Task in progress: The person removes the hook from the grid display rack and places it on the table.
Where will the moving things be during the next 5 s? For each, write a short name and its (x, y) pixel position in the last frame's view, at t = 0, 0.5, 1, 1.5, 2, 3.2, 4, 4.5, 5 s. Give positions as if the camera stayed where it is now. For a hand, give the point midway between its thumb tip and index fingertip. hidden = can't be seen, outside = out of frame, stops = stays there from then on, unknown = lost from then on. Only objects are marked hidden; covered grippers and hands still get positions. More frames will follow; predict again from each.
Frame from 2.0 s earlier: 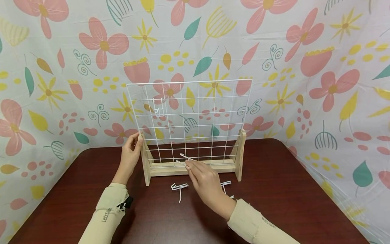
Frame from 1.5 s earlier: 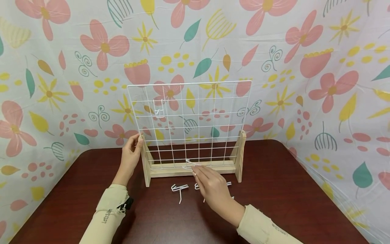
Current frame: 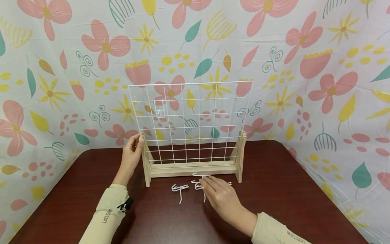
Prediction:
white wire display hook: (200, 179) (201, 185) (201, 193) (202, 199) (203, 201) (204, 204) stops
right hand: (207, 184) (208, 190) (208, 198) (209, 201) (210, 204) (210, 211) (212, 211) (212, 205) (205, 189)

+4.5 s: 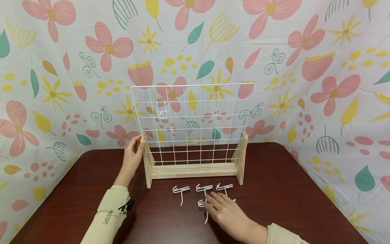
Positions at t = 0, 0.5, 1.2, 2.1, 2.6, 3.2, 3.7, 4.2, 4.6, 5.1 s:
right hand: (213, 207) (207, 190) (195, 170) (181, 139) (175, 126) (166, 117) (166, 113) (166, 112) (166, 110) (167, 108)

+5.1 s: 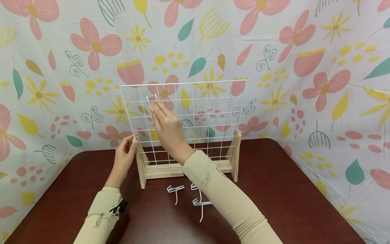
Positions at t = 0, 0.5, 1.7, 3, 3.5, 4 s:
white wire display hook: (153, 103) (157, 108) (166, 123) (170, 153) (171, 168) (172, 179)
right hand: (158, 108) (164, 114) (173, 128) (178, 160) (179, 173) (182, 184)

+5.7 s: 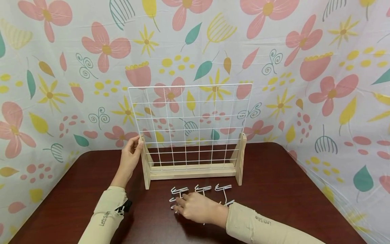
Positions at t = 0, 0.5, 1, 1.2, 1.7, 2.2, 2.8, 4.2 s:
right hand: (184, 208) (186, 209) (185, 210) (185, 211) (183, 214) (180, 216) (180, 219) (182, 219)

